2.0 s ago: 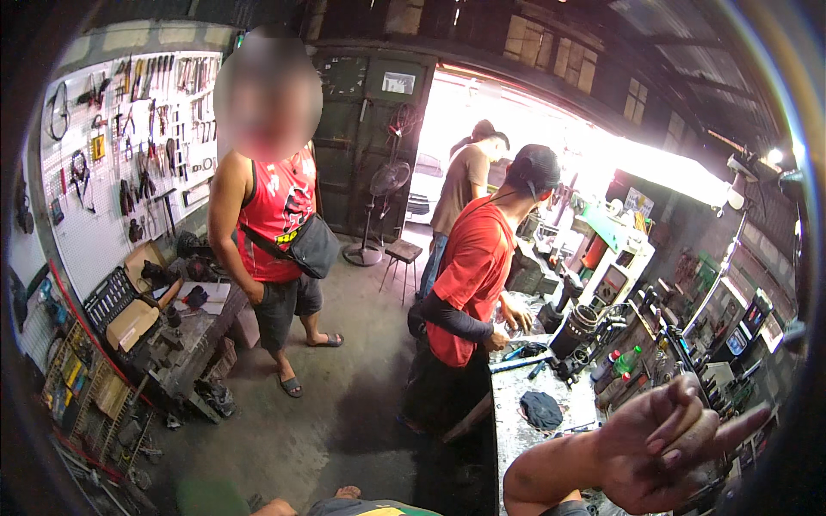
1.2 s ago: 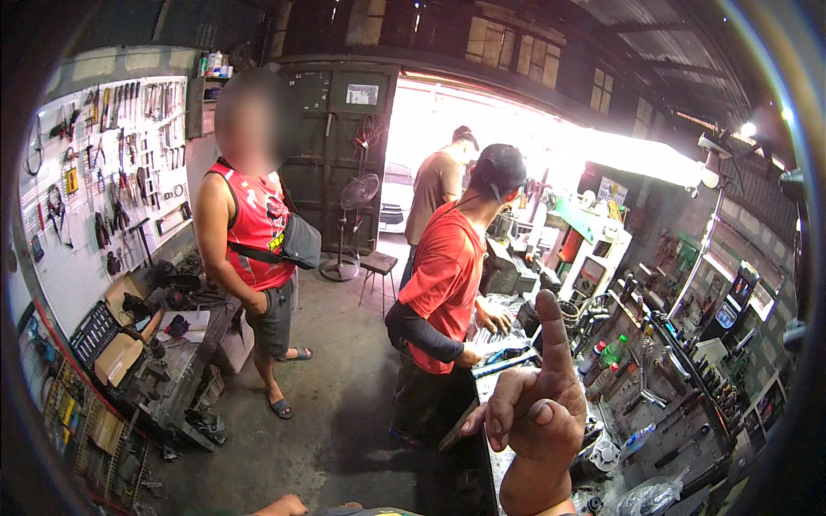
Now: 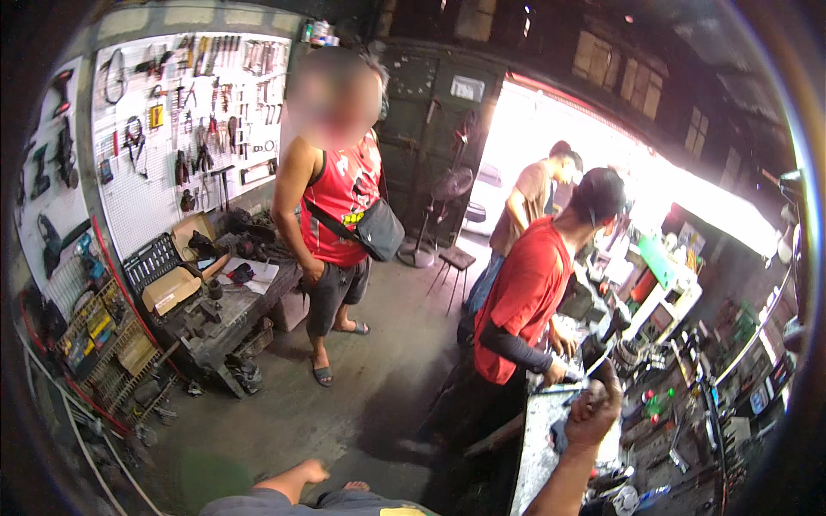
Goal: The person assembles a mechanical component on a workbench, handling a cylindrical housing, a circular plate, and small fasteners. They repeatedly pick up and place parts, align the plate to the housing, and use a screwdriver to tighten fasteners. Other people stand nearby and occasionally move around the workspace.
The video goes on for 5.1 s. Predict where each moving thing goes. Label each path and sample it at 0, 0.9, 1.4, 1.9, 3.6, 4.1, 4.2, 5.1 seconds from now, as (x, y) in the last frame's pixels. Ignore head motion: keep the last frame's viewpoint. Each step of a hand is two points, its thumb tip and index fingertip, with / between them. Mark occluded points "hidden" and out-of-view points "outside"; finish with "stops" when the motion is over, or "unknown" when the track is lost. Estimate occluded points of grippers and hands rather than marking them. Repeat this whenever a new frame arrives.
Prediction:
long thin through bolt: hidden hidden hidden hidden (604, 462) (604, 462) (604, 462) (632, 484)
left hand: (332, 476)/(325, 469) (460, 431)/(463, 440) (427, 412)/(453, 425) (423, 445)/(437, 442) (595, 499)/(610, 496) (598, 505)/(601, 500) (597, 505)/(601, 500) (530, 512)/(539, 498)
right hand: (618, 381)/(607, 361) (429, 477)/(411, 436) (467, 431)/(430, 385) (404, 470)/(389, 438) outside outside/(597, 512) (597, 513)/(600, 503) (602, 460)/(600, 457)

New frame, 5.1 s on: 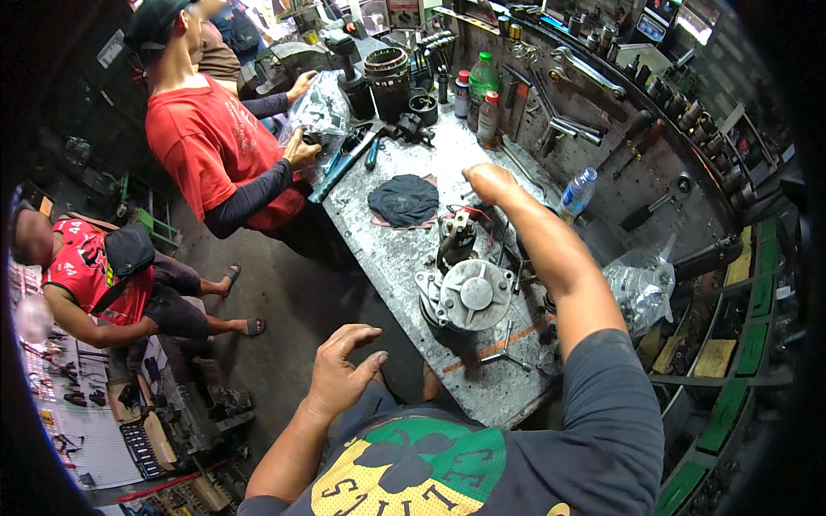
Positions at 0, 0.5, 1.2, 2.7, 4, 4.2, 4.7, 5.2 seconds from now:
long thin through bolt: (499, 223) (532, 277) (469, 289) (450, 312) stops
left hand: (385, 356)/(379, 332) (432, 335)/(435, 313) (436, 317)/(440, 289) (453, 329)/(440, 285) (376, 326)/(354, 289) (352, 344)/(337, 314) (312, 409)/(298, 396) (324, 370)/(313, 360)
right hand: (476, 181)/(472, 179) (517, 283)/(524, 254) (511, 308)/(508, 298) (457, 319)/(468, 257) (478, 321)/(471, 298) (466, 312)/(492, 308) (460, 305)/(498, 309) (488, 298)/(525, 303)

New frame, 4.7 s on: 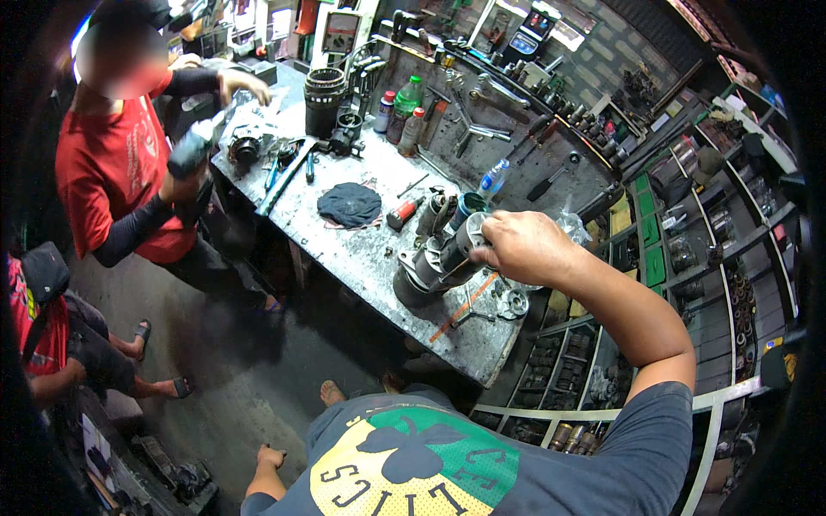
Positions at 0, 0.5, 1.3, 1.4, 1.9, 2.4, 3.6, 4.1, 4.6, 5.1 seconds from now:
left hand: (286, 450)/(264, 442) (288, 402)/(270, 396) (302, 431)/(290, 434) (301, 426)/(287, 427) (301, 419)/(284, 419) (299, 428)/(284, 429) (302, 426)/(288, 428) (304, 418)/(292, 421) stops

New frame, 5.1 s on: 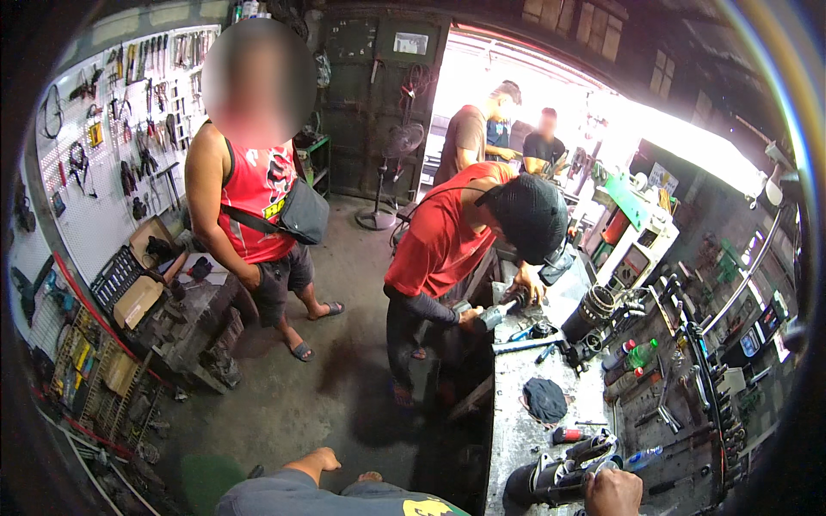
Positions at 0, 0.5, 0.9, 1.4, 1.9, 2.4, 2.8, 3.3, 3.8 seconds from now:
left hand: (342, 466)/(332, 456) (341, 461)/(331, 451) (339, 458)/(329, 447) (338, 460)/(329, 447) (323, 457)/(314, 444) (333, 455)/(327, 442) (325, 464)/(317, 451) (325, 461)/(316, 449) (336, 464)/(328, 455)
right hand: (591, 481)/(600, 481) (593, 476)/(599, 477) (593, 483)/(601, 476) (584, 487)/(594, 491) (578, 481)/(587, 488) (580, 483)/(589, 493) (585, 480)/(594, 491) (586, 479)/(593, 491) (595, 474)/(599, 479)

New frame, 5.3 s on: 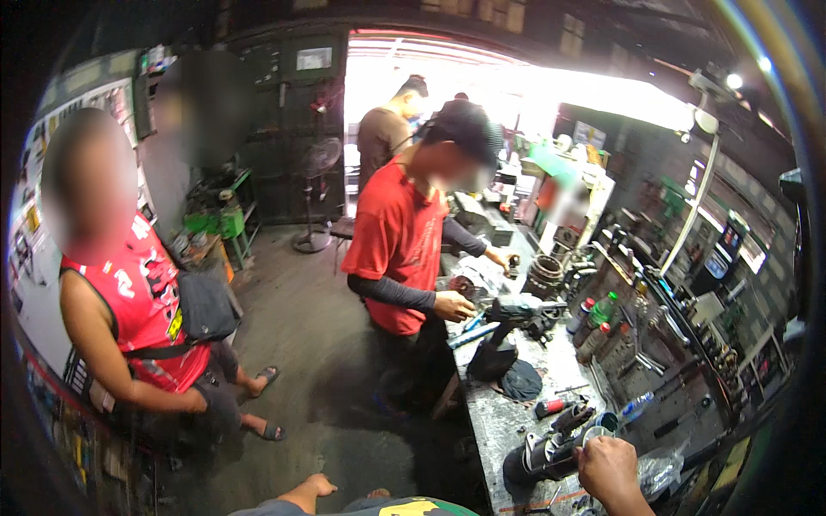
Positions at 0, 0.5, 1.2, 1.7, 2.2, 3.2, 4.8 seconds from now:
starter motor with round silver end plate: (545, 458) (545, 458) (535, 458) (537, 462) (547, 463) (568, 463) (562, 455)
long thin through bolt: (572, 388) (572, 388) (572, 388) (572, 388) (572, 386) hidden (590, 443)
left hand: (337, 491)/(326, 485) (395, 452)/(395, 438) (560, 470)/(554, 455) (558, 472)/(550, 460) (560, 473)/(554, 458) (596, 429)/(594, 426) (600, 436)/(599, 428)
right hand: (574, 452)/(590, 458) (647, 453)/(643, 465) (596, 451)/(597, 452) (579, 424)/(578, 421) (550, 384)/(550, 382) (628, 410)/(634, 395) (562, 457)/(563, 449)

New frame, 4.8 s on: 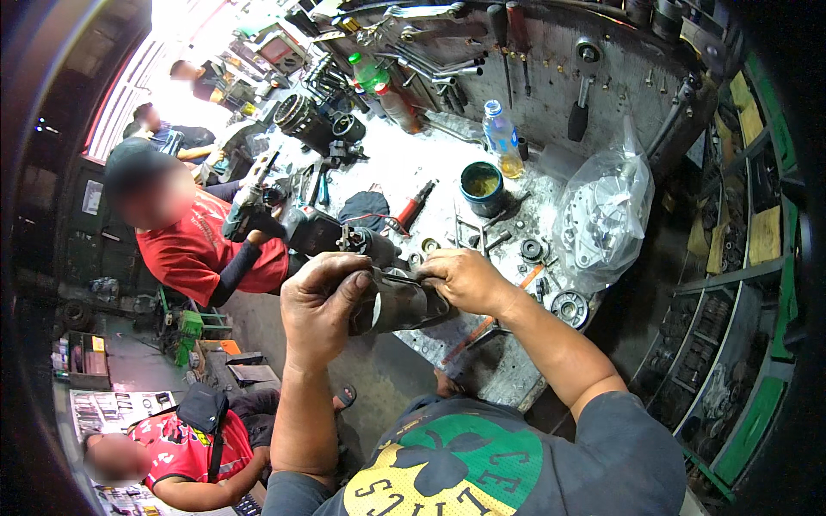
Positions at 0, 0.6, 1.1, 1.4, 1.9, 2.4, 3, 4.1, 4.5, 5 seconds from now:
left hand: (368, 275)/(364, 262) (392, 256)/(380, 242) (393, 258)/(387, 242) (361, 253)/(375, 245) (350, 332)/(336, 322) (357, 341)/(352, 326) (380, 442)/(376, 445) (375, 423)/(373, 423) (375, 404)/(372, 402) (373, 409)/(371, 407)
right hand: (425, 283)/(417, 274) (450, 272)/(436, 267) (467, 255)/(457, 232) (453, 282)/(445, 256) (410, 267)/(404, 241) (386, 253)/(422, 239) (401, 240)/(445, 240) (406, 234)/(451, 236) stops

